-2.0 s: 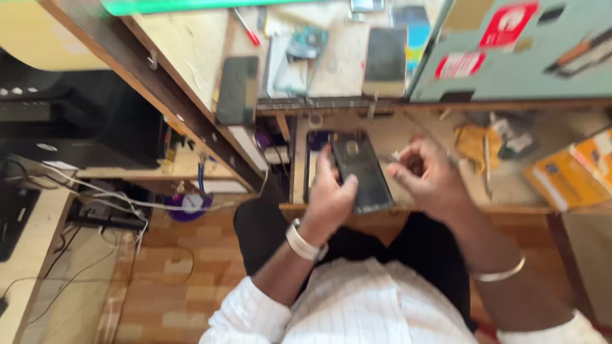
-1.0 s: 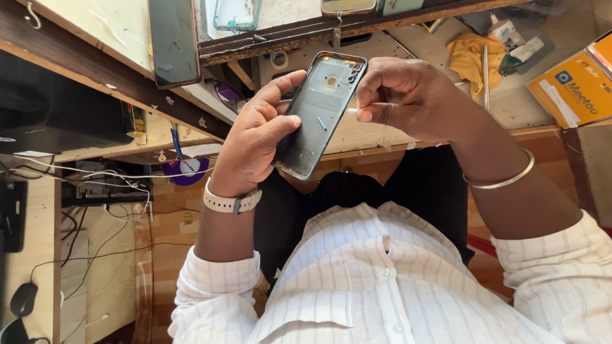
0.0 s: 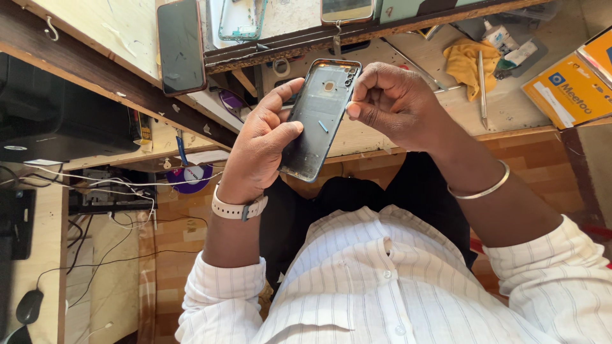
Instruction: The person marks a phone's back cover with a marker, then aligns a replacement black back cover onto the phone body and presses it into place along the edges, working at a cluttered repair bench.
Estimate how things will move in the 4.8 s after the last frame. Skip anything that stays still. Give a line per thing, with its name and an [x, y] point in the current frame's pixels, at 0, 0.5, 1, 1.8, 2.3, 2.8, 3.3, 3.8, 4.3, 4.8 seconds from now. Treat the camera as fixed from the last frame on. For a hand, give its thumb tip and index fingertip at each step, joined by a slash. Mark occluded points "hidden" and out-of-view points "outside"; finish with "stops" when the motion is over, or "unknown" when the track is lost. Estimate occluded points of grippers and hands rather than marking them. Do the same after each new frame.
black phone back cover with blue rim: [319, 120] [318, 123] [320, 119] [326, 118] [327, 120] [313, 109] [328, 123] [328, 103] stops
left hand: [301, 127]/[305, 83] [298, 128]/[303, 84] [304, 126]/[302, 81] [311, 127]/[299, 86] [312, 132]/[304, 92] [306, 126]/[292, 85] [310, 129]/[316, 107] [318, 123]/[324, 118] [319, 132]/[321, 125] [317, 131]/[319, 126]
right hand: [349, 112]/[358, 106] [352, 108]/[361, 97] [354, 104]/[350, 109] [337, 131]/[337, 122] [336, 125]/[340, 119] [384, 98]/[376, 94] [386, 106]/[388, 95] [392, 97]/[394, 87] [375, 122]/[377, 115] [356, 117]/[351, 109]

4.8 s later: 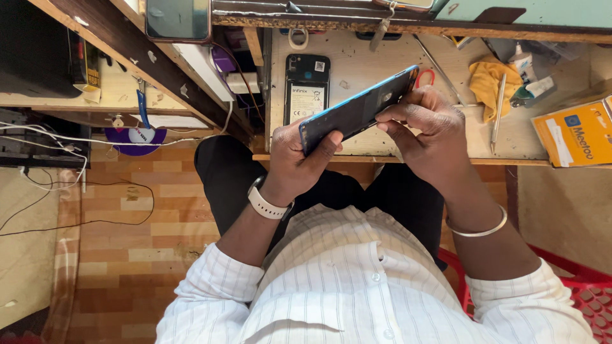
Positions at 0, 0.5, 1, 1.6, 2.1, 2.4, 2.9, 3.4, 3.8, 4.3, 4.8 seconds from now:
left hand: [343, 135]/[342, 127] [339, 135]/[340, 132] [336, 132]/[339, 131] [334, 133]/[337, 130] [332, 132]/[337, 130] [333, 133]/[337, 128] [332, 136]/[337, 131] [340, 140]/[341, 135] [341, 139]/[343, 134] [329, 130]/[333, 125] [337, 122]/[340, 122]
right hand: [381, 125]/[382, 115] [386, 128]/[377, 125] [372, 131]/[371, 127] [373, 130]/[372, 127] [377, 127]/[372, 122] [374, 128]/[375, 125] [374, 125]/[381, 127] [375, 130]/[381, 130] [385, 134]/[375, 125] [377, 131]/[405, 116] [409, 117]/[402, 103]

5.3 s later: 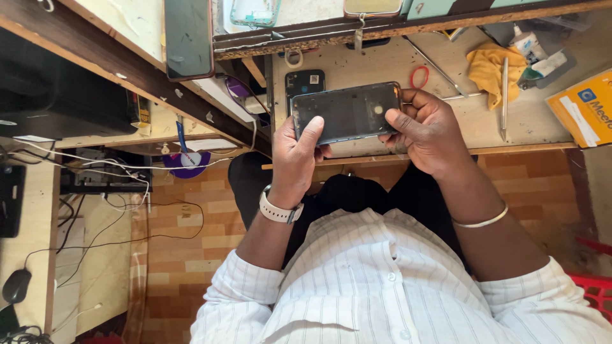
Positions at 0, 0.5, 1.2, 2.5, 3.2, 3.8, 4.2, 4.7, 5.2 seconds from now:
black phone back cover with blue rim: [346, 114] [378, 86] [388, 85] [360, 116] [351, 151] [364, 129] [362, 129] [361, 114] [361, 112]
phone body with Crown screen film: [304, 86] [304, 86] [309, 109] [274, 150] [364, 128] [368, 126] [366, 127] [364, 114] [363, 113]
left hand: [318, 119]/[324, 124] [329, 134]/[276, 110] [328, 128]/[282, 104] [265, 148]/[271, 115] [347, 121]/[355, 99] [358, 120]/[357, 96] [363, 130]/[358, 96] [333, 141]/[327, 121] [325, 134]/[325, 130]
right hand: [394, 112]/[388, 101] [418, 105]/[411, 88] [434, 92]/[425, 85] [414, 89]/[391, 101] [407, 96]/[383, 108] [419, 88]/[385, 105] [400, 106]/[385, 109] [407, 97]/[391, 99] [388, 114]/[382, 100]

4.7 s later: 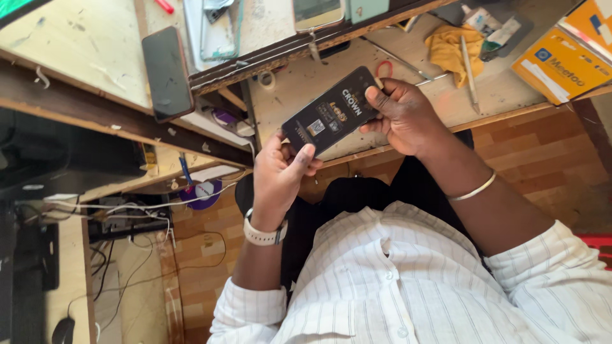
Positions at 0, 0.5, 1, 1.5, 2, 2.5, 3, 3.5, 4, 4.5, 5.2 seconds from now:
black phone back cover with blue rim: [334, 115] [334, 113] [332, 111] [331, 116] [334, 119] [332, 125] [332, 109] [302, 125] [316, 130] [322, 133] [320, 125]
phone body with Crown screen film: [333, 114] [333, 113] [332, 112] [332, 124] [335, 125] [334, 131] [332, 109] [299, 127] [317, 133] [323, 135] [321, 128]
small piece of white tape: hidden hidden hidden hidden hidden hidden hidden [308, 110] [317, 129] [322, 131] hidden
left hand: [310, 145]/[304, 128] [304, 139]/[306, 136] [280, 123]/[297, 127] [288, 133]/[290, 125] [290, 127]/[293, 120] [320, 130]/[310, 121] [292, 117]/[300, 112] [281, 121]/[285, 103] [303, 138]/[296, 121] [305, 135]/[296, 126] [316, 124]/[309, 114]
right hand: [373, 89]/[361, 94] [359, 109]/[353, 97] [360, 98]/[351, 95] [373, 98]/[363, 86] [378, 97]/[371, 92] [348, 121]/[350, 109] [349, 95]/[347, 106] [321, 145]/[328, 126] [346, 141]/[346, 129] [354, 139]/[351, 127] [337, 137]/[340, 109]

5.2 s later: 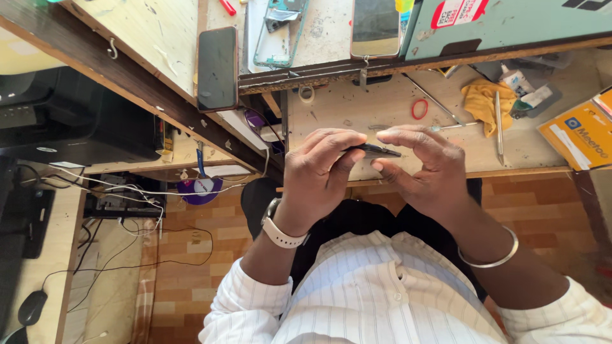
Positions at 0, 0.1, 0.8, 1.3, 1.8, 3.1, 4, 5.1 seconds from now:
black phone back cover with blue rim: [368, 150] [375, 149] [389, 141] [363, 143] [368, 165] stops
phone body with Crown screen film: [368, 153] [375, 150] [389, 143] [362, 147] [368, 171] stops
left hand: [363, 149]/[361, 138] [374, 149]/[371, 138] [372, 145]/[370, 134] [327, 141]/[324, 125] [360, 161]/[358, 156] stops
right hand: [376, 164]/[386, 139] [378, 157]/[386, 140] [409, 141]/[415, 132] [378, 156]/[384, 141] [376, 165]/[381, 155] [383, 168]/[377, 163] [391, 169]/[373, 161] [391, 169]/[375, 159]

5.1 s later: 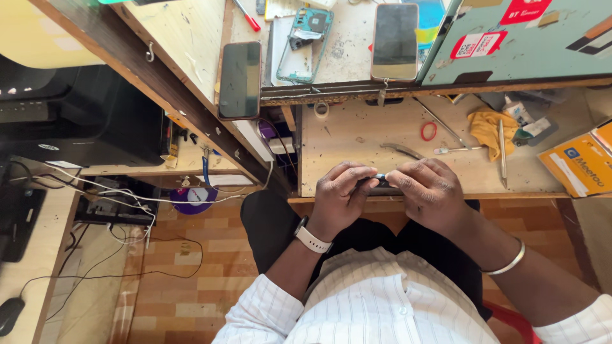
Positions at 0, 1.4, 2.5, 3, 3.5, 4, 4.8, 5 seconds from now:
black phone back cover with blue rim: [382, 181] [383, 183] [384, 185] [384, 184] [387, 181] [374, 192] [381, 235] [384, 235]
phone body with Crown screen film: [382, 188] [384, 190] [384, 192] [384, 191] [387, 187] [374, 193] [381, 236] [384, 236]
left hand: [377, 180]/[375, 171] [378, 182]/[375, 174] [380, 182]/[376, 175] [378, 182]/[375, 175] [380, 171]/[377, 163] [369, 171]/[366, 156] [381, 218]/[385, 209] [383, 220]/[384, 215]
right hand: [405, 187]/[391, 177] [407, 187]/[392, 179] [406, 188]/[393, 180] [406, 188]/[394, 179] [392, 175]/[394, 162] [392, 208]/[391, 188] [413, 243]/[366, 243] [415, 241]/[369, 243]

